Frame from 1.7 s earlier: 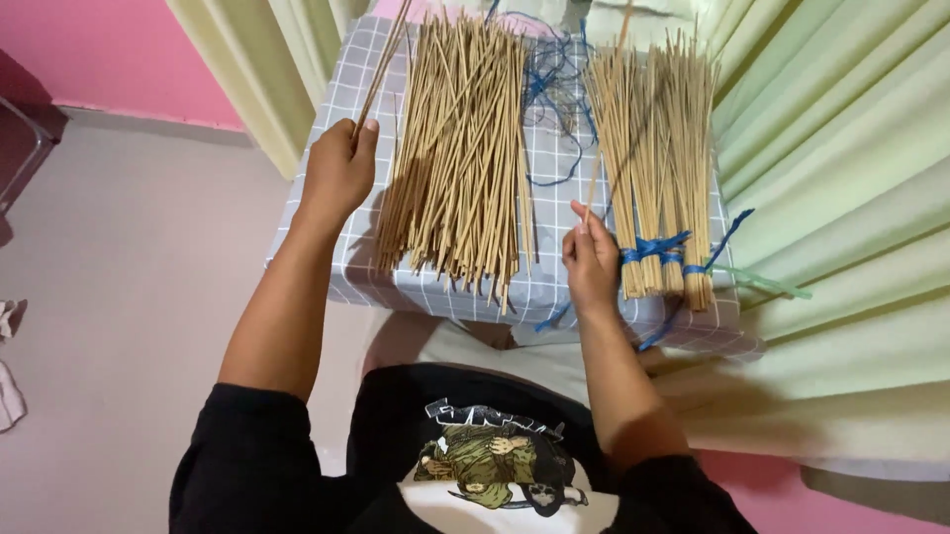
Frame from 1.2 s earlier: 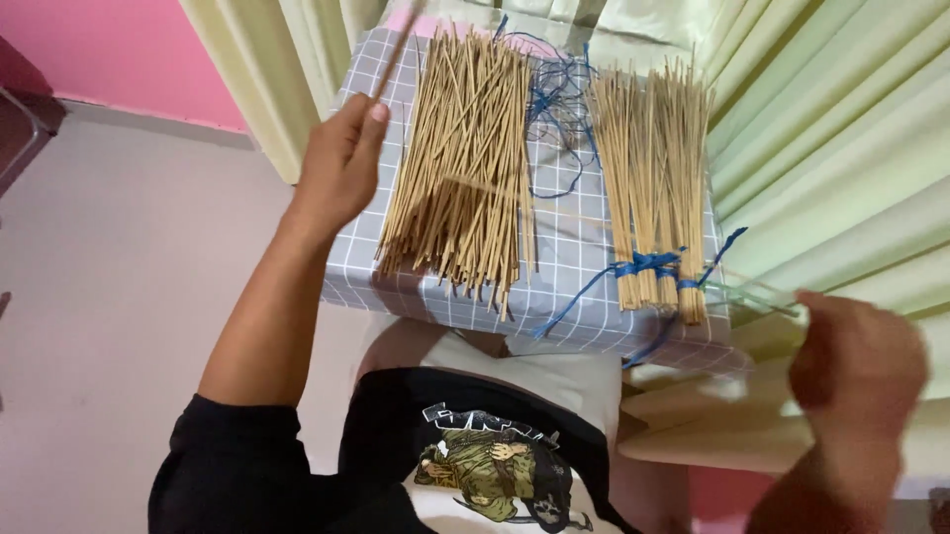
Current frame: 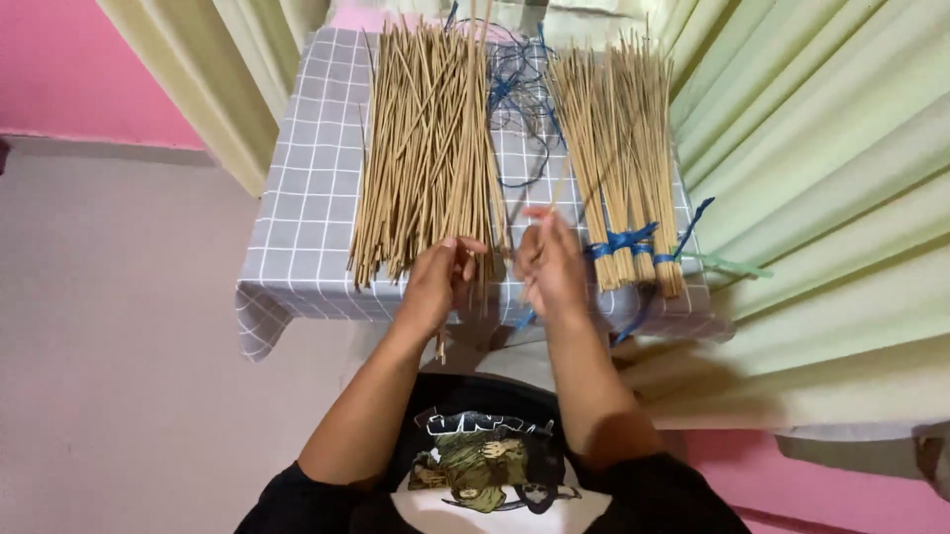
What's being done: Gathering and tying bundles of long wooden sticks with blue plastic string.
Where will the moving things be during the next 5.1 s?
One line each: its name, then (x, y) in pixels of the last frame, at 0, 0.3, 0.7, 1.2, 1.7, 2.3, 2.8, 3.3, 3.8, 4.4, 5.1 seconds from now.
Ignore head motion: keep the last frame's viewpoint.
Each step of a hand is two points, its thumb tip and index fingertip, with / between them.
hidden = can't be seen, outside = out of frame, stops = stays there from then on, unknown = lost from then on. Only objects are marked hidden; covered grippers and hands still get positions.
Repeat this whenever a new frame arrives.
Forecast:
bunch of long wooden sticks: (564, 156) (531, 158) (556, 170) (568, 186) (524, 139) (499, 199) (652, 118) (540, 113) (544, 131) (538, 132) (579, 122)
a few thin wooden sticks: (466, 171) (419, 165) (482, 169) (496, 170) (516, 139) hidden hidden hidden hidden hidden hidden
a few thin wooden sticks: hidden hidden hidden hidden hidden hidden hidden hidden (361, 161) (319, 124) (325, 152)
left hand: (446, 243)/(483, 249) (445, 232)/(481, 231) (479, 228)/(499, 212) (473, 233)/(492, 227) (495, 244)/(514, 246) (516, 278)/(514, 291) (359, 174)/(358, 178) (369, 202)/(367, 201) (358, 203)/(352, 210) (308, 167)/(307, 164) (327, 188)/(341, 194)
right hand: (557, 213)/(532, 209) (487, 272)/(481, 258) (490, 276)/(478, 277) (497, 272)/(487, 269) (494, 276)/(482, 256) (491, 321)/(482, 320) (575, 171)/(560, 208) (525, 202)/(524, 237) (530, 201)/(527, 233) (526, 204)/(524, 233) (537, 203)/(524, 209)

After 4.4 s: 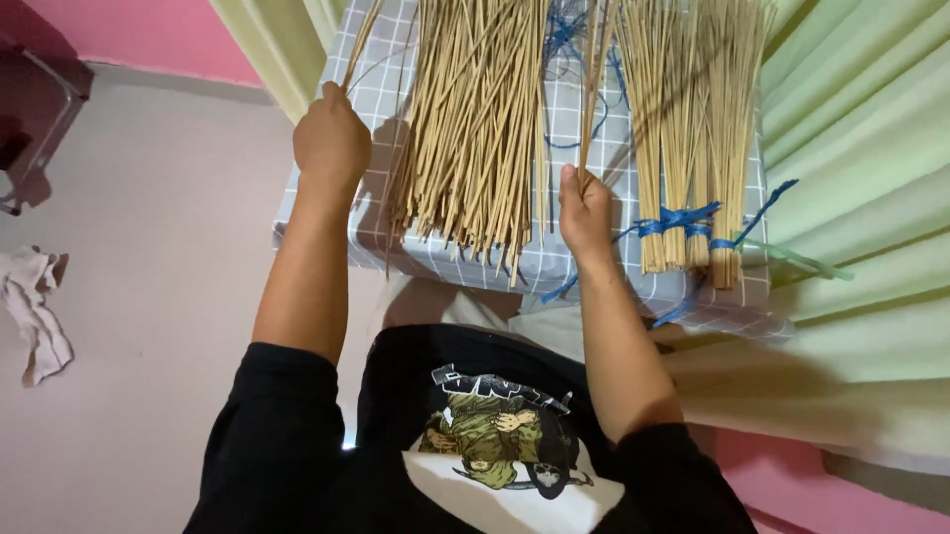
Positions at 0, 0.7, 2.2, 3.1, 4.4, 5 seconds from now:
bunch of long wooden sticks: (592, 86) (642, 76) (700, 132) (708, 148) (746, 177) (760, 124)
a few thin wooden sticks: (353, 67) (354, 97) (590, 134) (593, 143) hidden hidden
left hand: (339, 114)/(340, 111) (354, 138)/(369, 146) (527, 239)/(543, 249) (526, 246)/(545, 245) (569, 286)/(556, 243) (467, 211)/(469, 214)
right hand: (570, 169)/(564, 201) (582, 169)/(567, 174) (561, 198)/(545, 202) (578, 198)/(571, 190) (672, 200)/(622, 219) (646, 169)/(624, 217)

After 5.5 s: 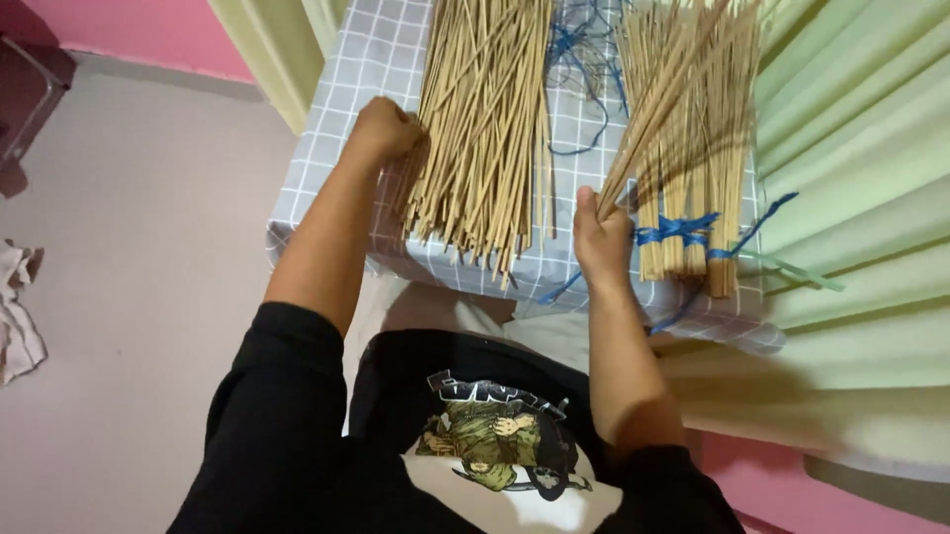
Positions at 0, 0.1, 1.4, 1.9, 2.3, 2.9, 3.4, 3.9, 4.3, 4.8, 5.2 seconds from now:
bunch of long wooden sticks: (661, 104) (654, 100) (661, 121) (613, 137) (672, 151) (629, 150) (704, 169) (657, 136) (682, 123) (717, 151) (770, 120)
handful of thin wooden sticks: hidden hidden (406, 72) (500, 107) (460, 119) (522, 132) (513, 144) (521, 143) (526, 146) (531, 161) (567, 164)
left hand: (416, 134)/(406, 132) (421, 128)/(409, 133) (395, 89)/(428, 78) (506, 103)/(527, 83) (462, 98)/(481, 81) (533, 181)/(558, 178) (518, 195)/(542, 186) (521, 200)/(542, 191) (533, 209)/(553, 196) (525, 216)/(548, 226) (546, 261)/(560, 271)
right hand: (586, 191)/(576, 231) (582, 192)/(576, 232) (594, 192)/(578, 227) (523, 244)/(507, 252) (556, 242)/(523, 231) (540, 232)/(537, 251) (535, 245)/(520, 248) (557, 240)/(554, 246) (552, 237)/(549, 224) (592, 231)/(586, 237) (703, 126)/(700, 121)

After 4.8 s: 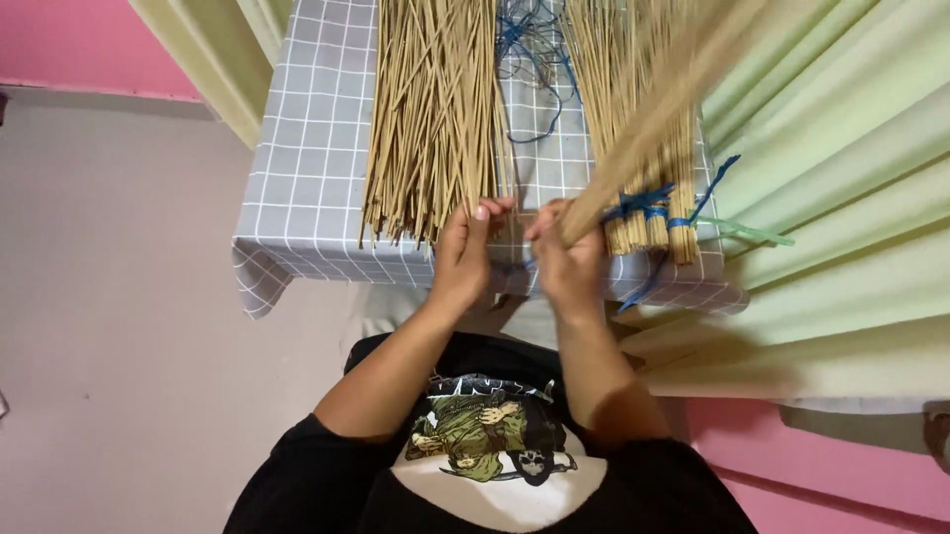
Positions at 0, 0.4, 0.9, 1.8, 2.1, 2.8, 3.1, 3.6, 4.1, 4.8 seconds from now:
bunch of long wooden sticks: (653, 119) (694, 83) (620, 110) (615, 108) (645, 121) (596, 101) (680, 104) (606, 101) (604, 107) (620, 92)
handful of thin wooden sticks: (478, 148) (514, 147) (506, 129) hidden hidden hidden hidden hidden hidden hidden
left hand: (480, 204)/(503, 211) (506, 246)/(521, 254) (487, 223)/(501, 237) (493, 231)/(511, 214) (510, 249)/(507, 212) (401, 190)/(398, 179) (360, 151)/(356, 163) (376, 152)/(357, 158) (343, 155)/(334, 156) (352, 133)/(368, 144)
right hand: (546, 210)/(541, 217) (633, 96)/(631, 91) (513, 203)/(503, 203) (532, 192)/(516, 198) (538, 189)/(520, 206) (536, 176)/(535, 214) (560, 165)/(547, 191) (543, 173)/(535, 202) (545, 173)/(537, 205) (548, 169)/(535, 193)

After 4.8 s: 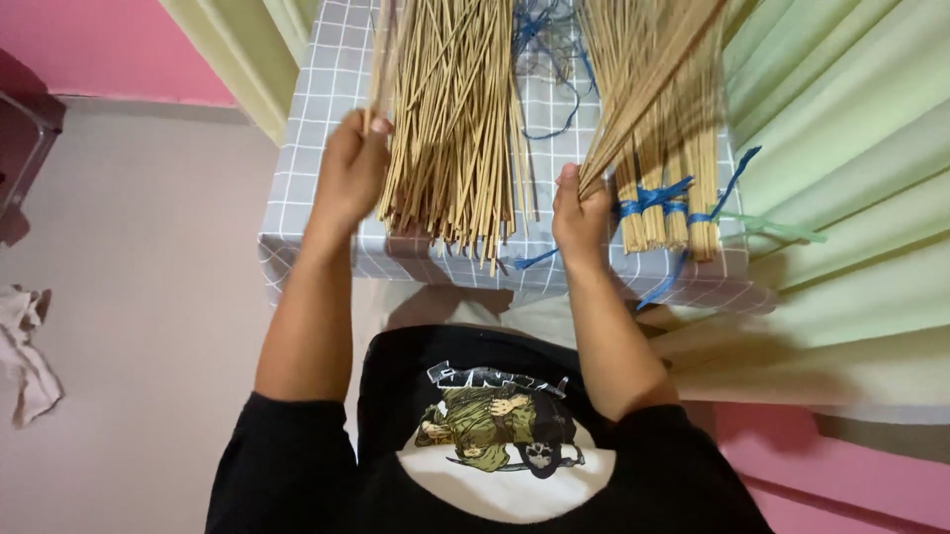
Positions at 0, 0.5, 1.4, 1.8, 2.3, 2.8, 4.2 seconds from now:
bunch of long wooden sticks: (646, 89) (609, 91) (672, 97) (632, 100) (690, 113) (724, 107) (412, 122)
a few thin wooden sticks: (378, 86) (513, 113) (496, 129) (565, 146) hidden hidden hidden
left hand: (377, 123)/(393, 134) (495, 200)/(507, 223) (489, 200)/(506, 224) (509, 215)/(522, 250) (532, 242)/(518, 233) (558, 327)/(533, 268) (470, 174)/(465, 233)
right hand: (569, 165)/(555, 190) (516, 172)/(511, 180) (571, 169)/(543, 211) (540, 182)/(536, 187) (548, 182)/(538, 198) (662, 160)/(625, 158) (482, 292)/(497, 292)

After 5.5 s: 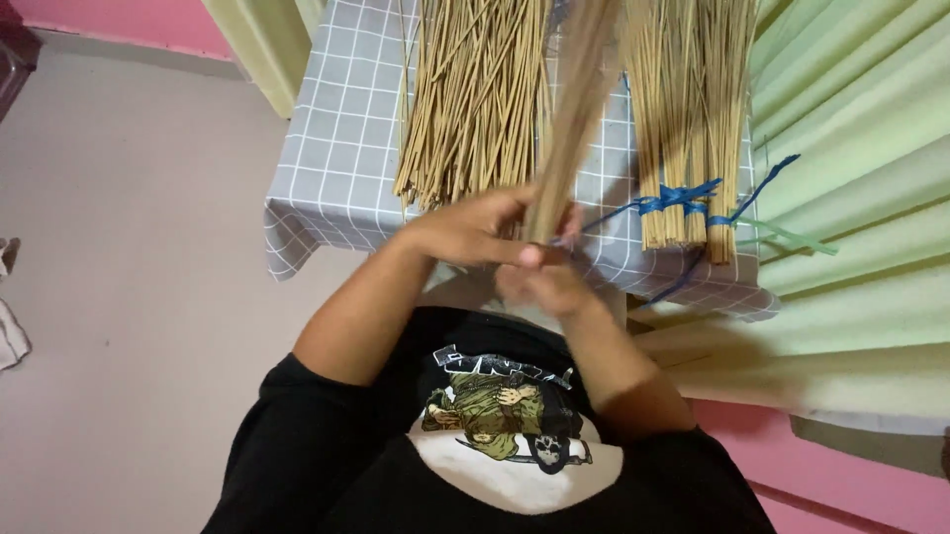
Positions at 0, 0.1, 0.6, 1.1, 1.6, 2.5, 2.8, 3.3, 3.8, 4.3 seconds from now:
bunch of long wooden sticks: (576, 119) (666, 97) (664, 75) (649, 72) (652, 65) (642, 85) (641, 78) (703, 99) (642, 108) (597, 116)
a few thin wooden sticks: hidden hidden hidden hidden (402, 62) (344, 57) (371, 60) (567, 101) (503, 120) (536, 138)
left hand: (550, 256)/(583, 222) (492, 175)/(512, 126) (403, 96)/(390, 110) (415, 99)/(394, 103) (404, 103)/(381, 106) (320, 107)/(317, 103) (353, 102)/(368, 117) (536, 191)/(541, 220) (490, 178)/(517, 206) (512, 189)/(541, 183)
right hand: (507, 274)/(539, 200) (567, 184)/(555, 206) (587, 142)/(587, 177) (583, 143)/(581, 147) (580, 143)/(572, 190) (581, 150)/(581, 178) (587, 147)/(570, 188) (556, 167)/(542, 178) (528, 201)/(518, 188) (498, 245)/(501, 213)

